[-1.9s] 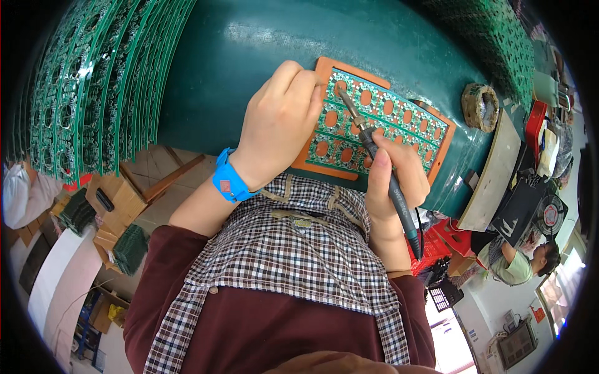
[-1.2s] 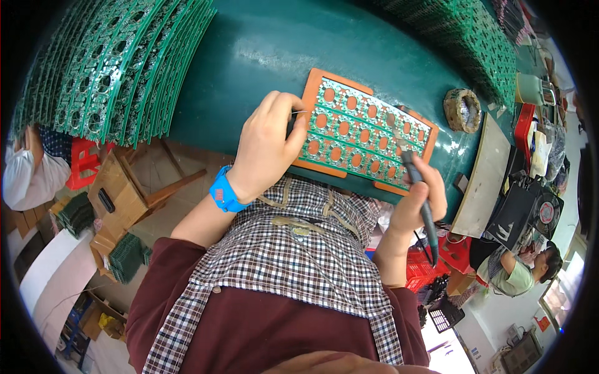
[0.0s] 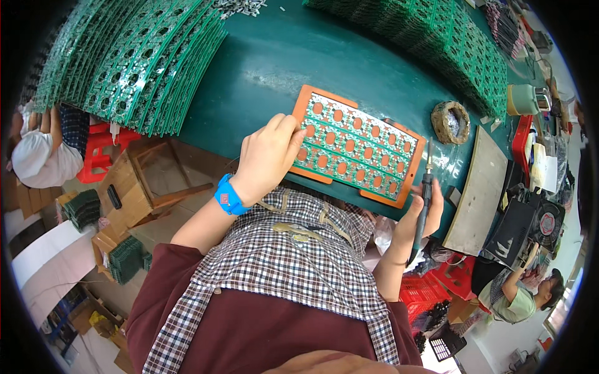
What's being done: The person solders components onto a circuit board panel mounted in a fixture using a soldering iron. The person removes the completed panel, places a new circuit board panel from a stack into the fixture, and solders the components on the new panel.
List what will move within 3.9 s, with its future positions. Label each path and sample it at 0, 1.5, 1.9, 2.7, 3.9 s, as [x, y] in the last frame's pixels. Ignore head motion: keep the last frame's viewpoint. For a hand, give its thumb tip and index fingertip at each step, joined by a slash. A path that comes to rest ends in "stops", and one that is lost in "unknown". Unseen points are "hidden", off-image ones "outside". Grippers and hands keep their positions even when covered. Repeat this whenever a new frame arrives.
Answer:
soldering iron: [426, 192] [453, 203] [503, 182] [527, 128] [385, 174]
green circuit board panel: [358, 148] [358, 148] [358, 148] [297, 99] [135, 61]
green circuit board panel: hidden hidden [491, 78] [504, 54] [328, 141]
thin solder wire: [302, 129] [293, 152] [299, 132] hidden hidden
left hand: [299, 132]/[293, 130] [299, 149]/[290, 145] [294, 129]/[289, 132] [239, 107]/[222, 109] [108, 97]/[108, 109]
right hand: [417, 193]/[430, 181] [435, 200]/[449, 192] [502, 146]/[506, 139] [519, 108]/[528, 111] [382, 193]/[374, 181]

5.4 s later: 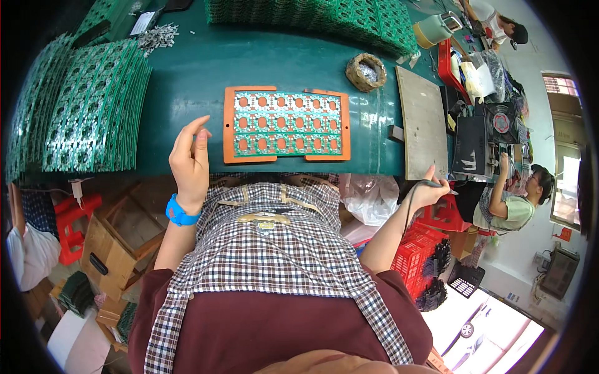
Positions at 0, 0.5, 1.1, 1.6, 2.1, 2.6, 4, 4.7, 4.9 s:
soldering iron: [432, 184] [433, 198] [393, 154] [374, 128] [420, 176] [435, 194] [374, 159] [358, 154] [358, 157]
grey rectangular board: [423, 124] [427, 131] [299, 133] [291, 130] [329, 137] [422, 140] [418, 125] stops
left hand: [202, 130]/[205, 115] [193, 122]/[194, 104] [196, 116]/[202, 101] [213, 135]/[202, 118] [233, 122]/[234, 108] [181, 125]/[196, 124] [310, 116]/[314, 108] [304, 126]/[310, 115] [304, 127]/[312, 116]
right hand: [432, 167]/[441, 180] [435, 179]/[440, 188] [378, 142]/[387, 141] [360, 129]/[363, 126] [404, 168]/[415, 168] [439, 186]/[449, 191] [370, 156]/[370, 149] [354, 149]/[356, 142] [359, 155]/[359, 148]

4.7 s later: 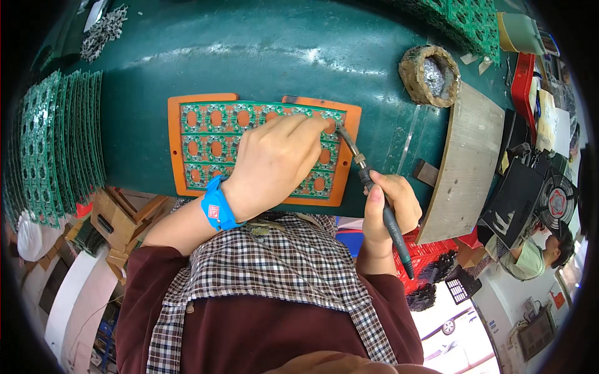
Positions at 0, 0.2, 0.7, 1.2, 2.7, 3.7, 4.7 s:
soldering iron: [373, 192] [371, 195] [375, 209] [377, 218] [369, 201] [368, 182] [364, 205]
thin solder wire: [332, 126] [334, 128] [337, 151] [337, 159] [328, 145] [320, 113] [320, 142]
left hand: [310, 137]/[320, 124] [310, 138]/[323, 125] [313, 162]/[328, 146] [313, 165]/[329, 151] [312, 154]/[319, 144] [307, 127]/[308, 121] [310, 149]/[310, 144]
right hand: [370, 183]/[374, 174] [372, 193]/[377, 182] [376, 205]/[377, 192] [381, 214]/[377, 200] [372, 197]/[370, 185] [373, 179]/[372, 166] [368, 195]/[366, 185]

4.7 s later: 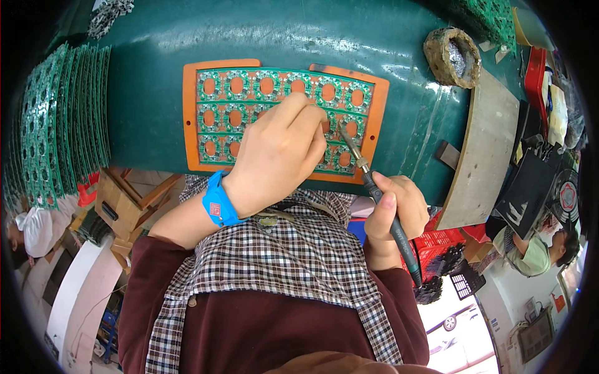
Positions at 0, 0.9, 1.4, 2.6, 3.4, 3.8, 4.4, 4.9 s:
soldering iron: [377, 194] [366, 216] [370, 209] [369, 175] [367, 187] [358, 194] [355, 211] [350, 212]
thin solder wire: [329, 122] [320, 149] [320, 142] [318, 98] [313, 122] [315, 127] [316, 147] [311, 156]
left hand: [318, 130]/[318, 124] [305, 155]/[309, 149] [304, 148]/[308, 141] [302, 108]/[304, 98] [296, 133]/[302, 122] [298, 136]/[305, 127] [298, 153]/[305, 145] [297, 159]/[299, 153]
right hand: [382, 183]/[379, 172] [370, 210]/[366, 198] [370, 204]/[367, 190] [372, 169]/[372, 154] [373, 180]/[367, 167] [362, 186]/[358, 175] [359, 208]/[355, 197] [356, 206]/[352, 194]

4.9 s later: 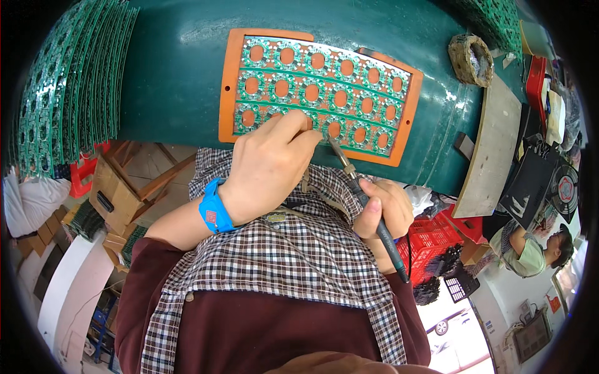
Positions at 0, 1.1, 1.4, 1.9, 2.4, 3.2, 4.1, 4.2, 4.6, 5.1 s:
soldering iron: [364, 200] [383, 158] [375, 157] [368, 150] [385, 166] [378, 183] [361, 194] [359, 194] [354, 194] [353, 196]
thin solder wire: [325, 139] [324, 84] [331, 86] [324, 77] [314, 94] [318, 104] [320, 127] [320, 126] [309, 130] [312, 135]
left hand: [309, 142]/[313, 135] [309, 97]/[314, 85] [317, 92]/[321, 83] [309, 89]/[310, 75] [296, 104]/[302, 90] [298, 112]/[307, 100] [302, 135]/[312, 124] [301, 135]/[311, 124] [296, 137]/[301, 128] [296, 140]/[300, 131]
right hand: [371, 193]/[366, 181] [384, 161]/[383, 145] [376, 149]/[377, 132] [367, 143]/[368, 126] [392, 163]/[389, 149] [386, 176]/[381, 160] [364, 191]/[361, 177] [364, 192]/[361, 179] [357, 191]/[355, 175] [358, 192]/[356, 177]

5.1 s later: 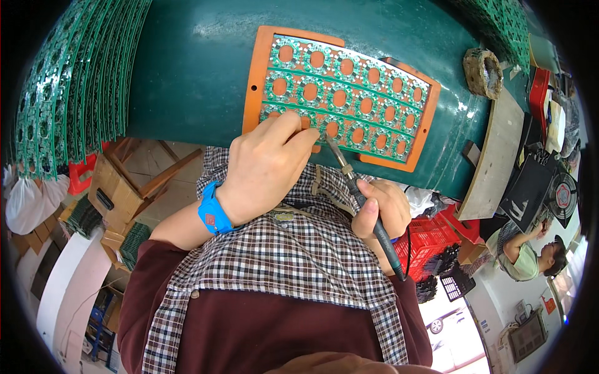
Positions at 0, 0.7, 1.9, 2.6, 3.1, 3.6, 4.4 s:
soldering iron: [361, 199] [378, 178] [390, 169] [365, 182] [370, 200] [361, 199] [367, 176]
thin solder wire: [322, 137] [325, 100] [319, 83] [323, 108] [316, 118] [325, 127] [315, 99]
left hand: [306, 142]/[311, 133] [306, 109]/[313, 96] [306, 94]/[308, 84] [306, 119]/[312, 109] [301, 127]/[305, 116] [307, 136]/[312, 127] [299, 108]/[304, 98]
right hand: [366, 196]/[364, 181] [378, 170]/[375, 156] [399, 168]/[393, 148] [373, 177]/[370, 162] [378, 194]/[375, 181] [368, 194]/[365, 181] [370, 171]/[370, 157]

